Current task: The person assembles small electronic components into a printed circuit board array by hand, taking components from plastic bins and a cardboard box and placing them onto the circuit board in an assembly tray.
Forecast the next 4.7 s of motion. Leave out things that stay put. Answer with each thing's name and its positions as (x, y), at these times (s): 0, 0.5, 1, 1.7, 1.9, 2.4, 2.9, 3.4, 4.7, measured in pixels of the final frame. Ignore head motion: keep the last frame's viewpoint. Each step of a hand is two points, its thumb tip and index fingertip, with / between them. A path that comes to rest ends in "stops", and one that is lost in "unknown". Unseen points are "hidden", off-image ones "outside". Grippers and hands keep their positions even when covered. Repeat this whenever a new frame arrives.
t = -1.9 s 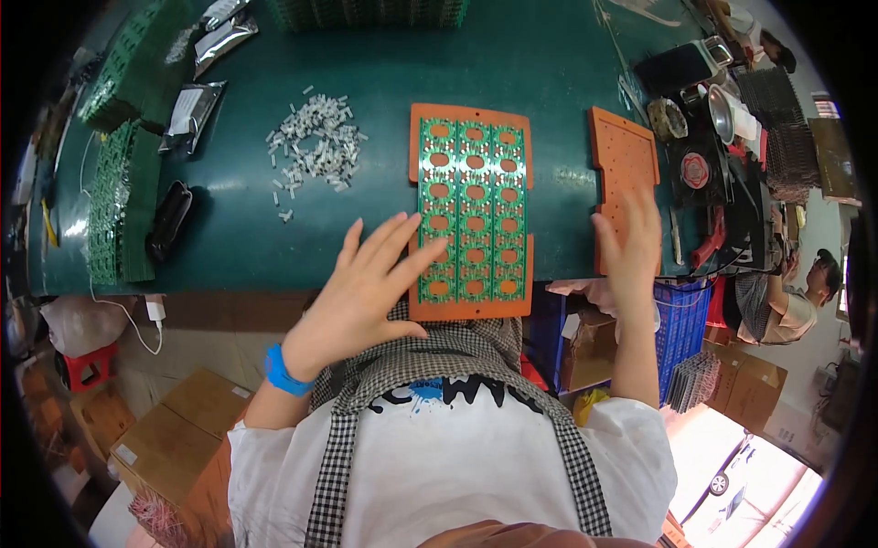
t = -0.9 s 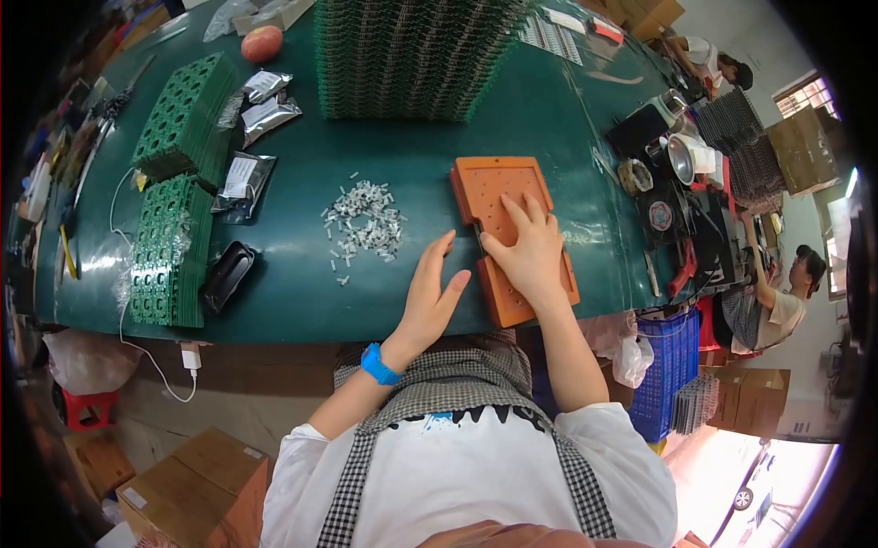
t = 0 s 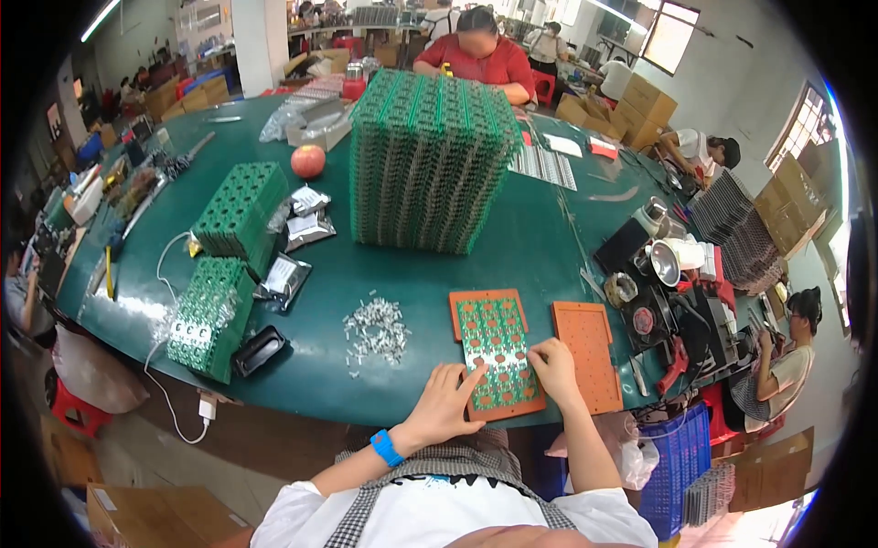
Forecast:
orange assembly tray: (497, 353) (497, 353) (497, 353) (497, 353) (497, 353) (497, 353) (485, 349) (486, 354) (471, 362)
green circuit board panel: (497, 353) (519, 296) (416, 84) (416, 91) (413, 97) (420, 97) (420, 97) (420, 97) hidden
green circuit board panel: (206, 310) (206, 310) (206, 310) (206, 310) (206, 310) (206, 310) (215, 301) (178, 317) (482, 367)
clear plastic film: (219, 312) (219, 312) (219, 312) (219, 312) (219, 312) (219, 312) (219, 312) (216, 301) (132, 309)
left hand: (478, 422)/(482, 364) (446, 403)/(423, 350) (423, 381)/(406, 350) (423, 382)/(409, 350) (423, 383)/(409, 352) (424, 382)/(414, 354) (199, 322)/(166, 313) (140, 332)/(142, 334) (111, 299)/(118, 305)
right hand: (531, 354)/(534, 350) (558, 310)/(557, 308) (458, 77)/(460, 79) (450, 89)/(451, 90) (449, 90)/(451, 90) (470, 70)/(475, 74) (491, 381)/(492, 347) (496, 394)/(502, 363) (513, 369)/(509, 346)

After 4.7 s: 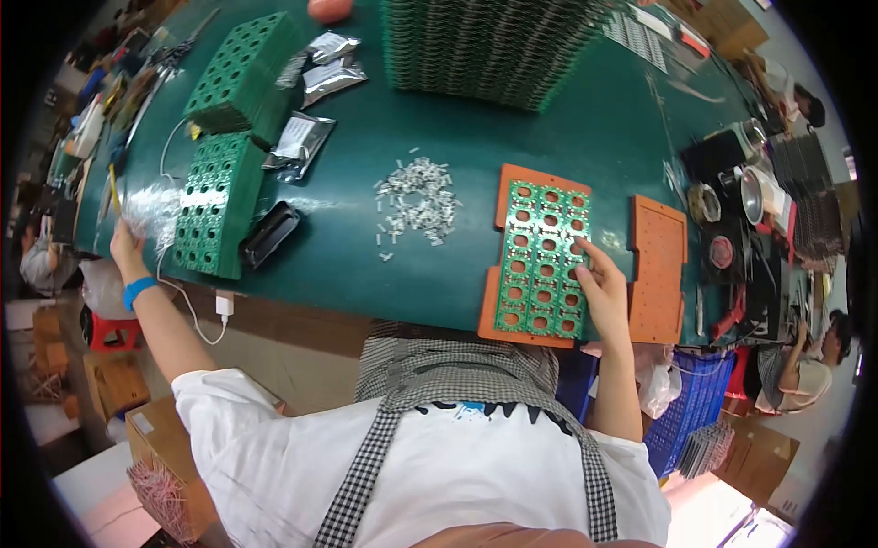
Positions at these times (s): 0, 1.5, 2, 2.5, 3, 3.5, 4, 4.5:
clear plastic film: (148, 212) (182, 210) stops
small gray electronic component: hidden (446, 212) (483, 228) (493, 219) (530, 251) (538, 197) hidden hidden
left hand: (128, 209)/(138, 211) (442, 216)/(449, 199) (474, 227)/(469, 194) (463, 228)/(471, 202) (499, 251)/(498, 246) (465, 219)/(467, 212) (495, 232)/(493, 211) (455, 222)/(449, 197)
right hand: (579, 271)/(580, 242) (538, 242)/(541, 194) (497, 236)/(496, 218) (499, 218)/(501, 218) (538, 243)/(538, 237) (544, 194)/(547, 193) (539, 218)/(534, 201) (541, 221)/(545, 218)

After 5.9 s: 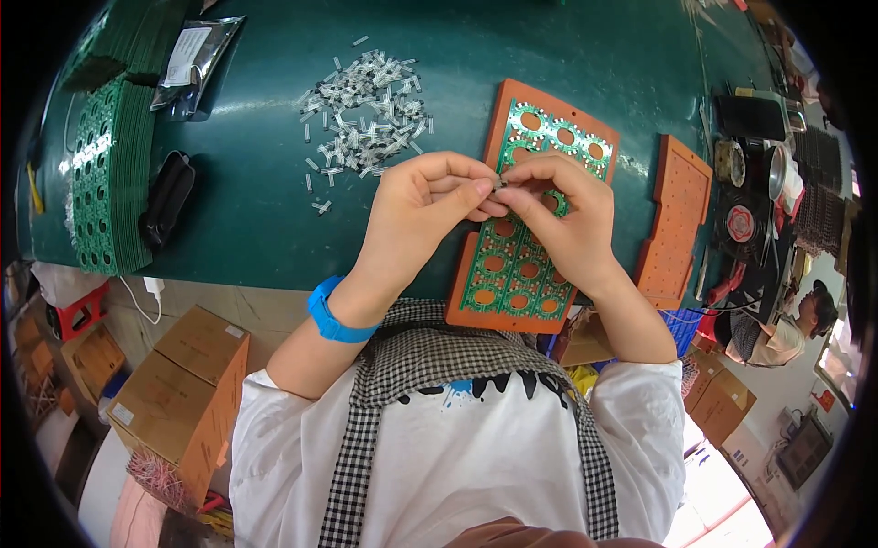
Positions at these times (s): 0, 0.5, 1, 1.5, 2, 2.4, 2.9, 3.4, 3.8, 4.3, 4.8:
bunch of small gray components: (495, 185) (499, 205) (458, 184) (478, 204) (495, 230) (480, 198) (477, 220) hidden hidden hidden hidden
left hand: (488, 184)/(496, 177) (495, 207)/(500, 204) (461, 178)/(461, 171) (468, 200)/(473, 185) (490, 222)/(497, 183) (468, 204)/(479, 176) (464, 223)/(475, 194) (459, 233)/(468, 189) (398, 167)/(393, 156) (433, 207)/(435, 196) (469, 240)/(475, 232)
right hand: (507, 190)/(509, 174) (513, 203)/(511, 184) (536, 176)/(538, 169) (530, 182)/(535, 175) (503, 240)/(508, 221) (522, 214)/(529, 210) (512, 223)/(525, 213) (510, 262)/(517, 247) (512, 248)/(520, 243) (507, 259)/(509, 246) (488, 245)/(491, 229)

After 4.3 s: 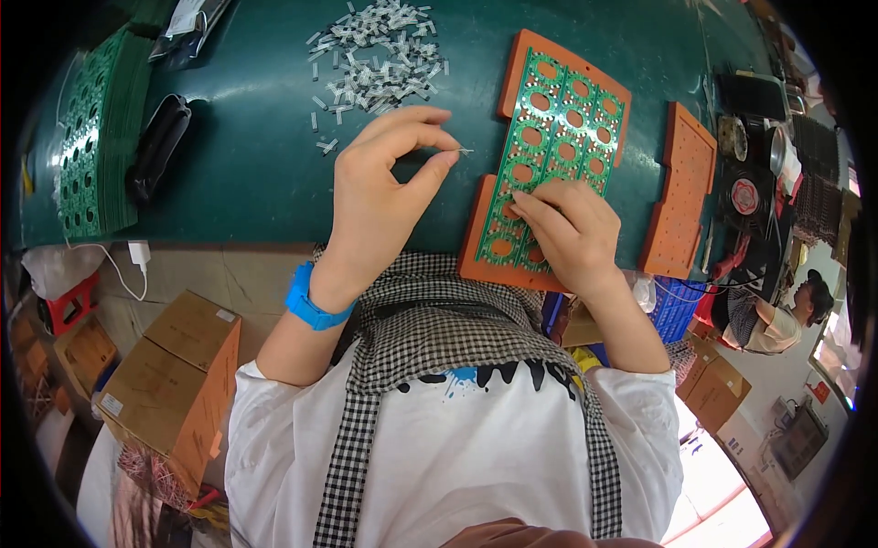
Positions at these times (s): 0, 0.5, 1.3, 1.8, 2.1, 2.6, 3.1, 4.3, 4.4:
left hand: (446, 152)/(449, 140) (485, 186)/(491, 178) (502, 199)/(506, 180) (522, 316)/(521, 272) (480, 152)/(474, 133) (466, 163)/(464, 155) (462, 185)/(468, 167) (450, 196)/(457, 174) (455, 203)/(462, 176)
right hand: (521, 214)/(524, 198) (506, 192)/(508, 176) (522, 183)/(508, 194) (520, 316)/(522, 305) (526, 239)/(530, 233) (521, 236)/(530, 227) (530, 234)/(533, 224) (519, 237)/(524, 225) (518, 243)/(520, 229)

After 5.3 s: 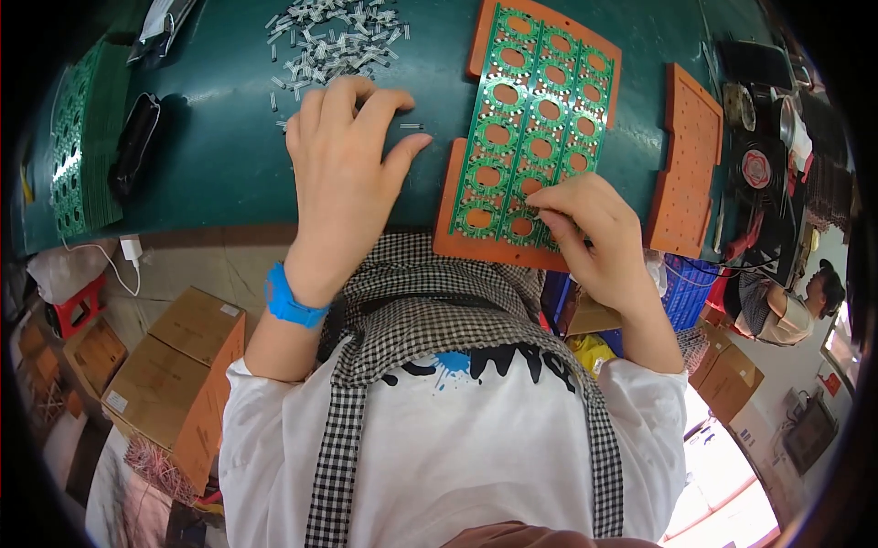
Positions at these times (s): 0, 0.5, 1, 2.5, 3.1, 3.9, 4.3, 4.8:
left hand: (417, 134)/(406, 110) (413, 130)/(406, 126) (420, 161)/(424, 133) (391, 145)/(392, 118) (501, 204)/(511, 147) (464, 148)/(466, 132) (502, 169)/(505, 126) (364, 82)/(353, 62)
right hand: (551, 211)/(538, 195) (542, 217)/(537, 207) (545, 222)/(538, 212) (543, 176)/(556, 168) (523, 212)/(529, 188) (557, 142)/(564, 135) (538, 191)/(545, 152) (566, 109)/(572, 100)

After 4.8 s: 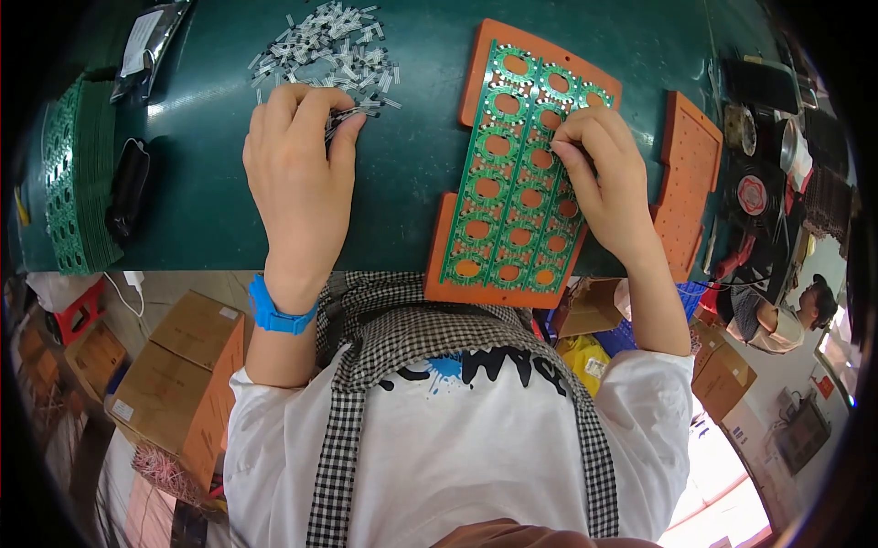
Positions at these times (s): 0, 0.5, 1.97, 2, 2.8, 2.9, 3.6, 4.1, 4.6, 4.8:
bunch of small gray components: (348, 114) (426, 122) (408, 119) (405, 119) (441, 131) (448, 134) (475, 149) (500, 178) (455, 132) (457, 134)
left hand: (357, 121)/(345, 102) (410, 137)/(404, 128) (422, 132)/(422, 116) (412, 126)/(411, 112) (436, 135)/(447, 111) (440, 137)/(450, 111) (477, 152)/(483, 117) (497, 172)/(515, 137) (450, 135)/(461, 108) (450, 137)/(460, 112)
right hand: (561, 147)/(568, 140) (559, 150)/(564, 142) (543, 115)/(545, 104) (558, 119)/(559, 108) (571, 108)/(574, 103) (569, 110)/(571, 104) (570, 114)/(574, 103) (526, 182)/(526, 165) (579, 69)/(580, 64) (575, 68)/(577, 63)

